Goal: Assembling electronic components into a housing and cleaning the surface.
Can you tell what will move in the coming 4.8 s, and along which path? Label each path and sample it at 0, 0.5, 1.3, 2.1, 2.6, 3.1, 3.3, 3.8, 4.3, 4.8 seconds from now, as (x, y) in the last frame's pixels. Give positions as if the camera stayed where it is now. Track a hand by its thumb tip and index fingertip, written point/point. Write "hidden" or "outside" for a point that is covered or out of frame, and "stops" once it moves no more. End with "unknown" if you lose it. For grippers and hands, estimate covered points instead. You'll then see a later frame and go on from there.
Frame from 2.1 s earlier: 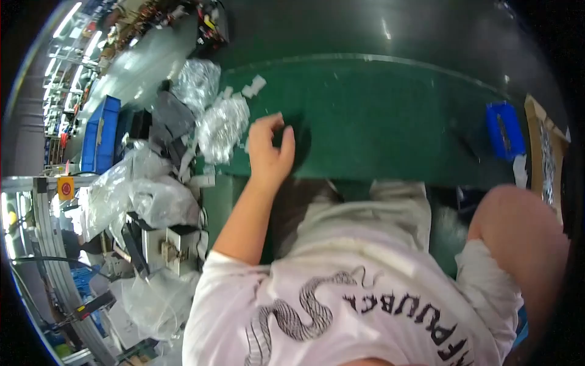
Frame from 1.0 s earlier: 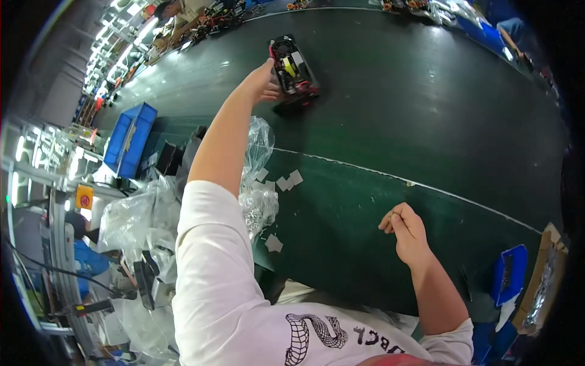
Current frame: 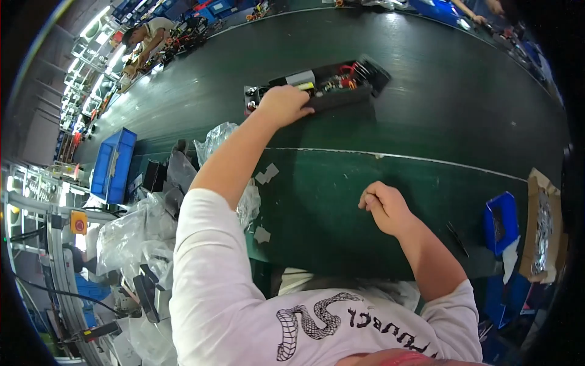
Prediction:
open black inverter housing with circuit board: (315, 89) (360, 243) (356, 263) (368, 260) (375, 259) (369, 260) (365, 259) (363, 254) stops
small bunch of silver screws: hidden (424, 287) (435, 269) (405, 267) (407, 265) (413, 264) (412, 263) (394, 255) hidden hidden
left hand: (312, 111)/(298, 104) (342, 273)/(334, 270) (294, 296)/(270, 229) (341, 290)/(351, 252) (347, 288)/(365, 255) (349, 290)/(354, 252) (339, 297)/(339, 257) (331, 305)/(335, 308) (355, 328)/(370, 321) (354, 306)/(362, 301)
right hand: (369, 195)/(367, 197) (422, 293)/(414, 283) (439, 272)/(428, 270) (405, 269)/(400, 270) (408, 268)/(404, 267) (413, 269)/(405, 267) (411, 267)/(407, 265) (392, 261)/(390, 259) (372, 321)/(374, 318) (381, 297)/(385, 294)

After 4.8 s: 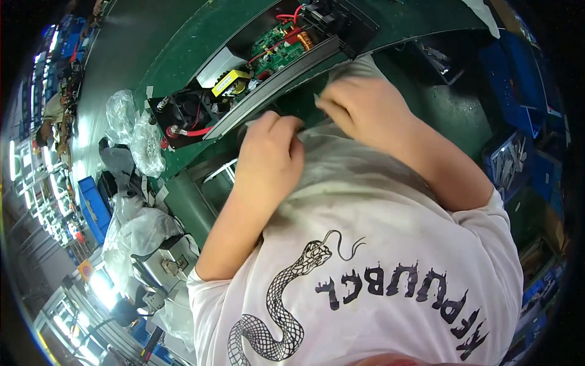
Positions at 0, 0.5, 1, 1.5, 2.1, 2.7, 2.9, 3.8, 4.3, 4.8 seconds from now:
left hand: (296, 144)/(300, 132) (284, 125)/(283, 122) (283, 105)/(286, 94) (285, 102)/(285, 98) (284, 106)/(281, 105) (286, 100)/(272, 87) (285, 101)/(271, 90) (282, 108)/(274, 99) (285, 102)/(284, 83) (284, 101)/(283, 93)
right hand: (324, 113)/(328, 107) (306, 76)/(316, 73) (313, 78)/(316, 71) (312, 78)/(316, 71) (317, 77)/(320, 65) (323, 82)/(318, 62) (323, 82)/(321, 65) (335, 89)/(331, 73) (321, 78)/(308, 70) (320, 77)/(316, 78)

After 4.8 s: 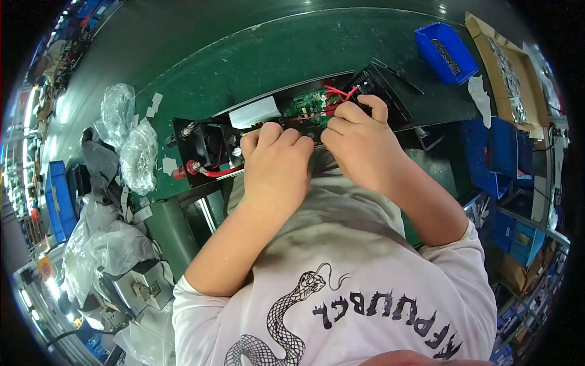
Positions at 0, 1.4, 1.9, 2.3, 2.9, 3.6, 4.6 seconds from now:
open black inverter housing with circuit board: (283, 120) (272, 119) (272, 119) (272, 119) (272, 119) (271, 119) (276, 112)
left hand: (301, 159)/(303, 152) (165, 168)/(163, 165) (247, 210)/(248, 216) (275, 194)/(279, 197) (264, 191)/(271, 187) (263, 194)/(270, 191) (254, 194)/(260, 192)
right hand: (338, 146)/(336, 147) (369, 174)/(363, 169) (310, 219)/(305, 214) (290, 206)/(287, 200) (289, 153)/(287, 149) (289, 147)/(284, 139) (289, 139)/(283, 131)

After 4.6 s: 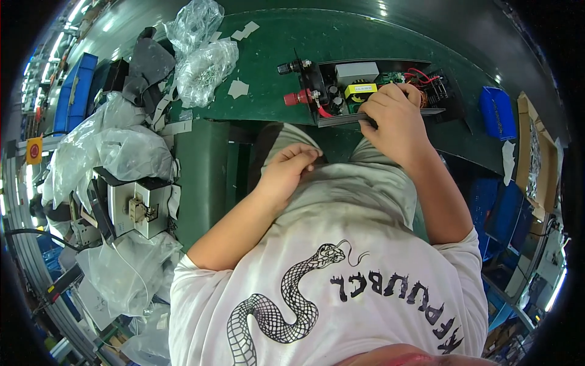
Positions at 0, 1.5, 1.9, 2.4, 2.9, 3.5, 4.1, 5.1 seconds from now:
open black inverter housing with circuit board: (373, 91) (384, 75) stops
grey cleaning cloth: (150, 65) (150, 65) (150, 65) (154, 56) (139, 73) (129, 139) (345, 155) (372, 141)
left hand: (313, 153)/(319, 154) (261, 119)/(264, 121) (227, 91)/(221, 87) (176, 58)/(168, 61) (112, 51)/(111, 55) unknown
right hand: (368, 120)/(368, 110) (391, 128)/(394, 99) (398, 137)/(395, 115) (381, 133)/(382, 123) (378, 135)/(380, 125) (321, 153)/(318, 142) (352, 163)/(359, 127) (384, 161)/(395, 153)

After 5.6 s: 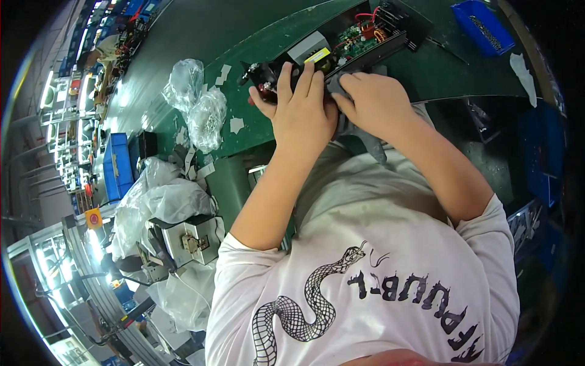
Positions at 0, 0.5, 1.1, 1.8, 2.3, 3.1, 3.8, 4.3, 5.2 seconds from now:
open black inverter housing with circuit board: (333, 53) (330, 52) (327, 57) (327, 57) (327, 57) (261, 4) hidden hidden hidden
grey cleaning cloth: (358, 124) (370, 121) (343, 151) (151, 161) (173, 143) stops
left hand: (325, 101)/(316, 73) (338, 105)/(320, 75) (338, 175)/(313, 119) (157, 162)/(137, 165) (246, 159)/(234, 172) (253, 148)/(247, 149) (254, 128)/(249, 133) (254, 128)/(249, 132) (272, 86)/(268, 92)
right hand: (338, 95)/(352, 89) (348, 78)/(365, 77) (345, 183)/(329, 157) (402, 127)/(408, 126) (419, 83)/(442, 87) (349, 15)/(341, 4) (471, 10)/(472, 11) (481, 26)/(481, 25) (282, 70)/(285, 66)

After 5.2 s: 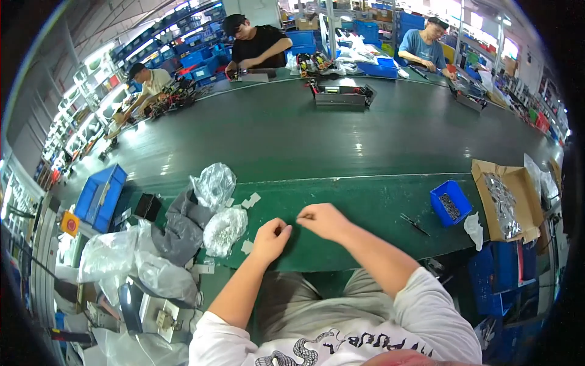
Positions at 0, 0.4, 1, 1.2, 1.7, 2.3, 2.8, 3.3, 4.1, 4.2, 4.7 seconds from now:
left hand: (287, 229)/(282, 232) (285, 232)/(285, 232) (286, 238)/(285, 226) (290, 240)/(288, 228) (292, 243)/(288, 231) (291, 240)/(287, 228) (293, 242)/(291, 229) (292, 243)/(285, 222) stops
right hand: (301, 221)/(302, 218) (294, 229)/(292, 227) (294, 242)/(291, 238) (295, 242)/(291, 237) (296, 242)/(290, 238) (295, 243)/(289, 237) (296, 242)/(295, 238) (296, 243)/(289, 236) stops

